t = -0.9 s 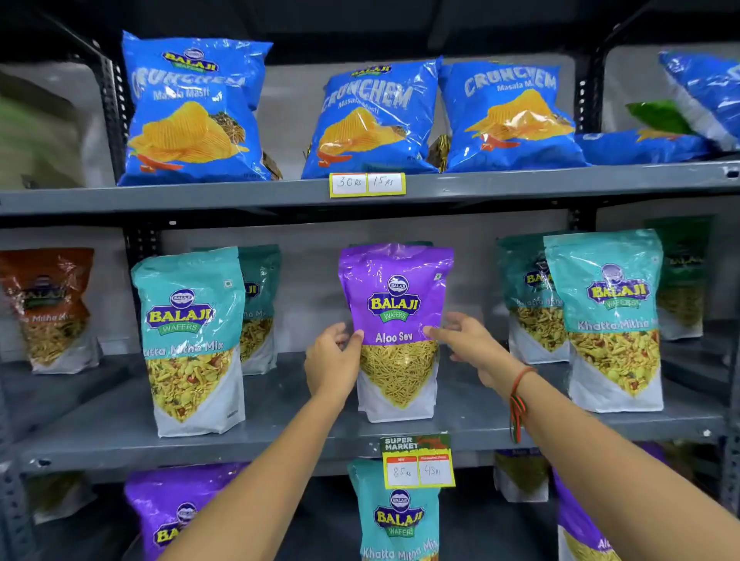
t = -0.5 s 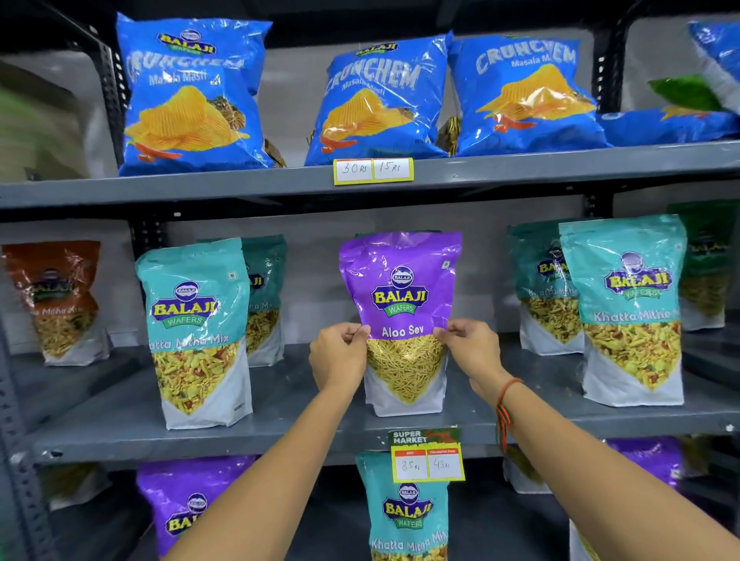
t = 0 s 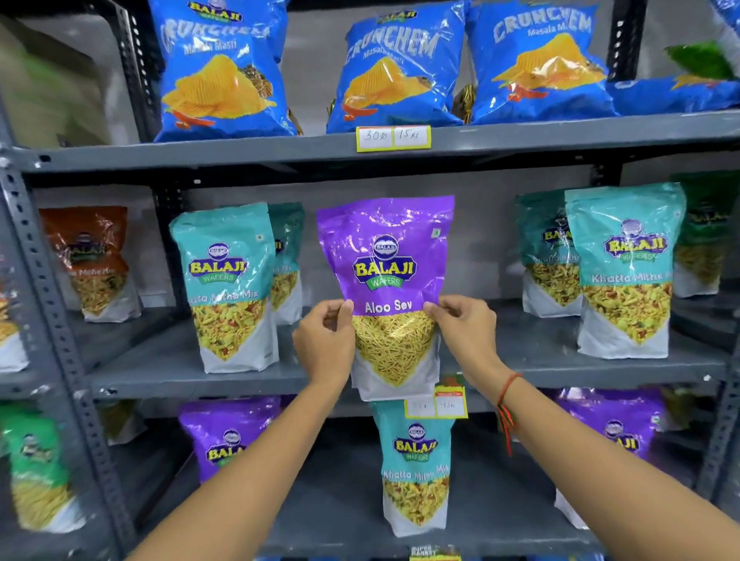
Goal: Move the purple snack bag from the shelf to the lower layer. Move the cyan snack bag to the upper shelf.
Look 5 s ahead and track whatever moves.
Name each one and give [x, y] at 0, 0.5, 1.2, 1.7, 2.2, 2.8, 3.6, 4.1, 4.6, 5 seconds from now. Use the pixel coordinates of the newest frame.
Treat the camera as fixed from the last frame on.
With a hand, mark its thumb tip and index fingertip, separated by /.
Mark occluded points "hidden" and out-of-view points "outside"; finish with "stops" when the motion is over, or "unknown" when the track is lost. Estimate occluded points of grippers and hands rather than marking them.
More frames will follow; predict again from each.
purple Aloo Sev snack bag: [388, 301] [326, 435] [320, 468] [324, 474] [325, 463] stops
cyan Khatta Mitha snack bag: [415, 468] [415, 468] [415, 468] [415, 468] [415, 468] [420, 473] [437, 381] [410, 284] stops
left hand: [347, 301]/[350, 307] [283, 446]/[286, 452] [288, 469]/[292, 482] [298, 496]/[288, 490] [393, 482]/[381, 472] [395, 464]/[396, 470] [391, 367]/[393, 391] [375, 265]/[379, 276] [367, 283]/[364, 281] [398, 350]/[376, 324]
right hand: [426, 302]/[431, 317] [367, 433]/[366, 439] [349, 475]/[353, 492] [356, 490]/[351, 488] [455, 470]/[455, 461] [447, 458]/[451, 476] [485, 361]/[482, 372] [444, 265]/[461, 288] [439, 279]/[436, 278] [414, 358]/[423, 319]

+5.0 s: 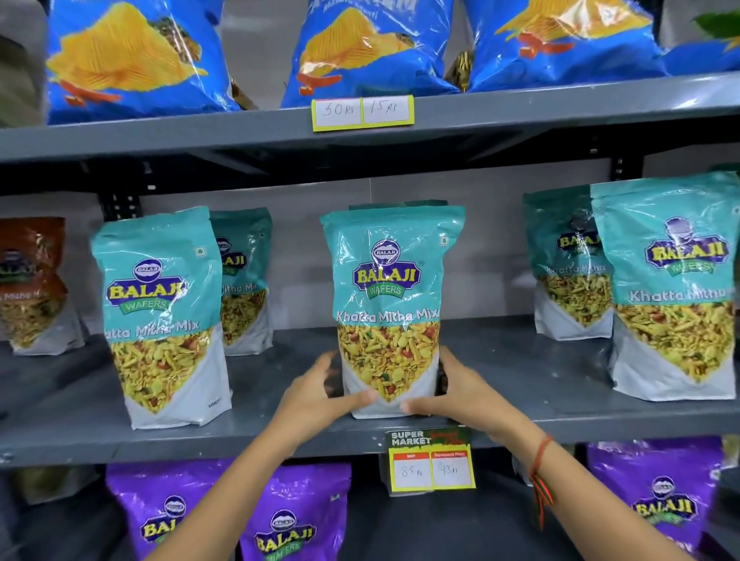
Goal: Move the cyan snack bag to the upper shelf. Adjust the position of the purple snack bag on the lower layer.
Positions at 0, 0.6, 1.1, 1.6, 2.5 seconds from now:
purple Aloo Sev snack bag: [291, 532] [291, 532] [291, 532] [291, 532] [342, 540]
cyan Khatta Mitha snack bag: [390, 312] [415, 305] stops
left hand: [380, 398]/[354, 359] [411, 388]/[383, 352] [375, 392]/[344, 354] outside/[232, 560] outside
right hand: [401, 408]/[414, 352] [429, 398]/[440, 347] [436, 382]/[474, 334] outside/[364, 523] outside

